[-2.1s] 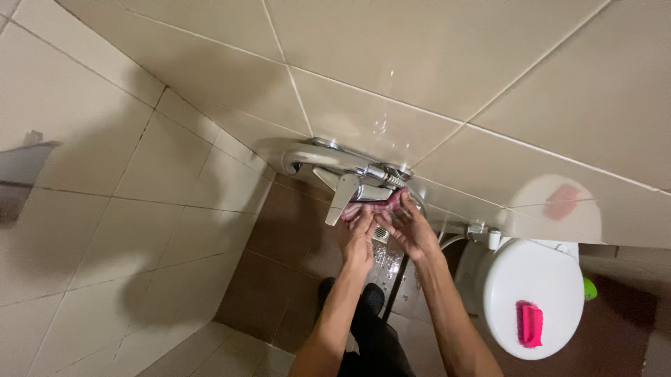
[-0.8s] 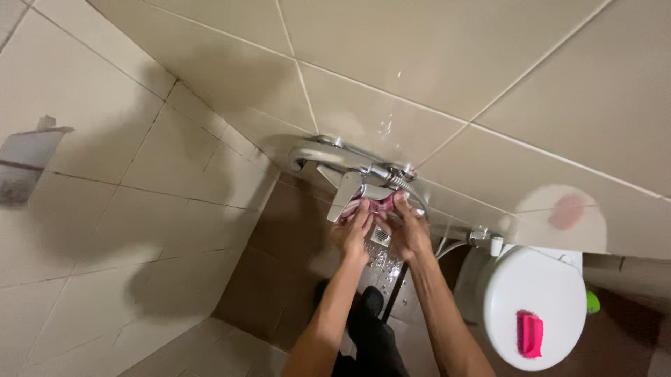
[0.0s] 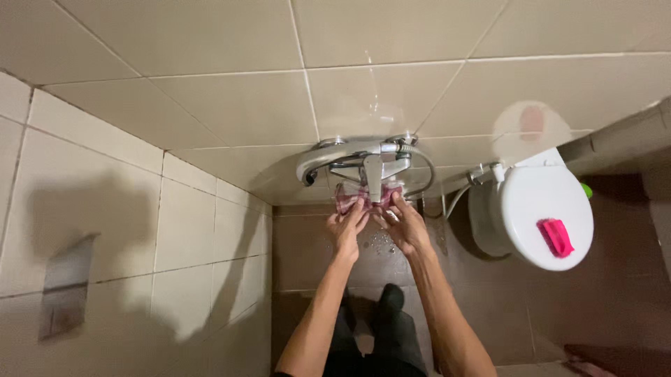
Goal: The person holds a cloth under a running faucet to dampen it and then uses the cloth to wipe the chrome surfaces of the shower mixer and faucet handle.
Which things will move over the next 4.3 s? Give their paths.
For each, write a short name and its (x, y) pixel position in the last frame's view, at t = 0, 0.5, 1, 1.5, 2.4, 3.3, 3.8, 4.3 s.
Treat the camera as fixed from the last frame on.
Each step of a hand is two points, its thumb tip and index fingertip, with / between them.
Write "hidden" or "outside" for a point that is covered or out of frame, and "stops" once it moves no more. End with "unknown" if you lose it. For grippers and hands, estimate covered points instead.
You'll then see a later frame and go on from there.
pink and white checked cloth: (366, 199) (358, 216) (347, 196) (342, 187) (344, 184) (346, 189) (329, 207) (297, 184)
left hand: (360, 203)/(357, 203) (341, 222)/(343, 218) (329, 193)/(333, 195) (327, 179)/(330, 178) (331, 178)/(331, 176) (335, 183)/(334, 183) (318, 206)/(306, 206) (287, 184)/(289, 188)
right hand: (397, 194)/(390, 198) (388, 218)/(378, 217) (371, 205)/(366, 201) (363, 193)/(362, 189) (364, 191)/(361, 189) (361, 200)/(362, 195) (349, 220)/(344, 217) (322, 193)/(316, 190)

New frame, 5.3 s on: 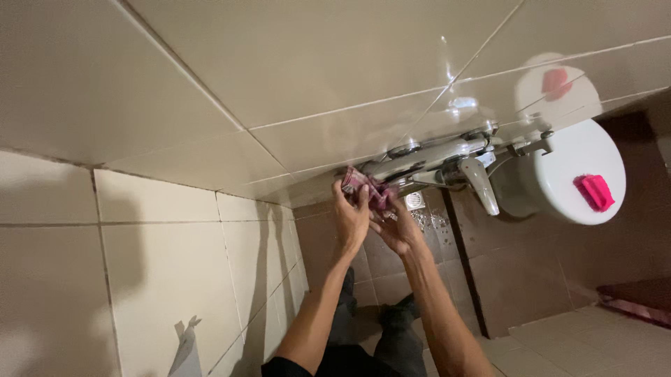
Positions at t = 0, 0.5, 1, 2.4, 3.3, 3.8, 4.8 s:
pink and white checked cloth: (369, 192) (370, 188) (363, 195) (442, 238) (540, 259) (510, 222) (438, 247)
chrome handheld shower head: (390, 165) (390, 165) (390, 165) (390, 165) (390, 165) (390, 165) (389, 187)
left hand: (364, 188)/(347, 179) (367, 179)/(353, 175) (352, 184)/(332, 180) (406, 236)/(404, 239) (506, 277)/(494, 269) (462, 248)/(458, 236) (387, 213)/(373, 184)
right hand: (393, 193)/(380, 197) (398, 193)/(382, 198) (384, 196)/(382, 207) (470, 259)/(467, 249) (574, 287)/(556, 249) (559, 240)/(520, 214) (478, 259)/(461, 221)

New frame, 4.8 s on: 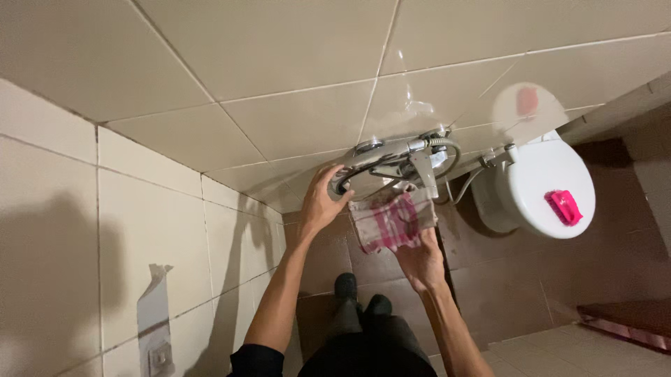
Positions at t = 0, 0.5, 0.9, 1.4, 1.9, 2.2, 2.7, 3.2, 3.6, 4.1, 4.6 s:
pink and white checked cloth: (392, 220) (385, 210) (385, 211) (393, 229) (441, 197) (432, 165) (348, 157) (345, 155) (334, 156) (338, 158) (349, 155)
chrome handheld shower head: (354, 168) (350, 155) (358, 162) (358, 158) (350, 171) (342, 180) (329, 177) (323, 177) (308, 174) stops
left hand: (352, 193)/(341, 165) (347, 193)/(335, 167) (356, 190)/(343, 156) (353, 184)/(342, 162) (343, 169)/(344, 182) (328, 164)/(345, 176) (311, 154)/(335, 170) (324, 184)/(311, 168) (303, 172)/(299, 163) stops
right hand: (422, 228)/(416, 200) (413, 214)/(402, 197) (411, 218)/(403, 204) (421, 237)/(424, 216) (471, 212)/(484, 181) (459, 178)/(464, 158) (346, 175)/(348, 161) (344, 175)/(345, 159) (326, 185)/(330, 156) (331, 186)/(321, 159) (361, 183)/(333, 157)

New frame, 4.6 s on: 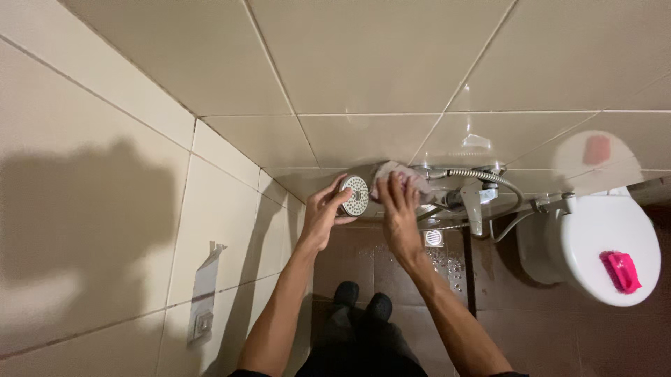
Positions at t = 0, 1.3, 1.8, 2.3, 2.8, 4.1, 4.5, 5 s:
pink and white checked cloth: (398, 179) (405, 178) (419, 177) (391, 183) (415, 176) (387, 186) (413, 184) (385, 182)
right hand: (405, 208)/(382, 178) (408, 210)/(386, 182) (422, 204)/(405, 175) (387, 208)/(374, 184) (412, 206)/(400, 181) (375, 212)/(371, 187) (408, 210)/(401, 186) (377, 206)/(370, 184)

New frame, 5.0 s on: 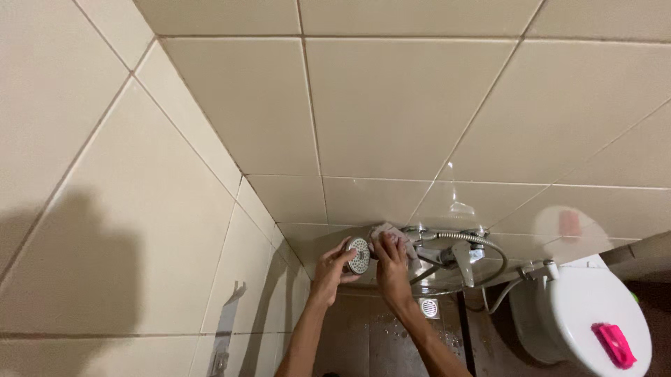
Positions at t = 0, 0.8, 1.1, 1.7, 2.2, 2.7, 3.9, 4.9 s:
pink and white checked cloth: (390, 237) (400, 229) (397, 228) (408, 228) (394, 241) (396, 252) (414, 235) (378, 247)
right hand: (383, 260)/(376, 239) (387, 235)/(375, 225) (395, 243)/(375, 229) (395, 233)/(377, 220) (382, 265)/(382, 242) (390, 277)/(377, 253) (411, 252)/(396, 232) (381, 254)/(373, 236)

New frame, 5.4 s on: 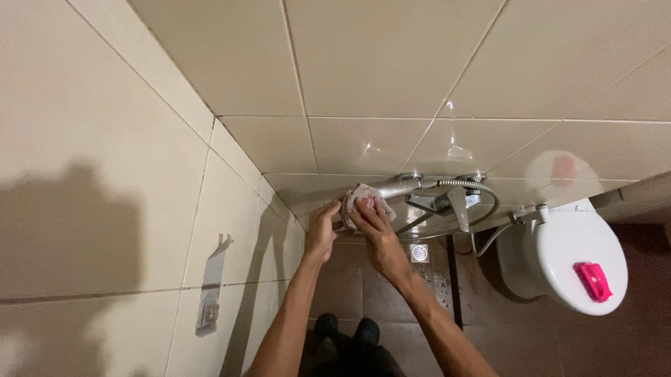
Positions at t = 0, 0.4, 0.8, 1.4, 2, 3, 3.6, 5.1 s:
pink and white checked cloth: (366, 204) (363, 200) (381, 200) (400, 193) (409, 192) (394, 209) (407, 214) (403, 221)
chrome handheld shower head: (386, 191) (388, 193) (355, 209) (358, 209) (357, 208) (369, 205) (380, 208) (374, 218)
left hand: (337, 201)/(344, 195) (345, 206)/(343, 195) (346, 207)/(343, 195) (348, 209)/(344, 197) (344, 209)/(342, 196) (366, 236)/(360, 214) (379, 245)/(363, 209) (338, 194)/(370, 215)
right hand: (369, 229)/(351, 211) (365, 225)/(359, 200) (378, 220)/(369, 203) (405, 217)/(390, 188) (399, 228)/(401, 189) (387, 229)/(386, 209) (400, 233)/(399, 211) (394, 244)/(377, 226)

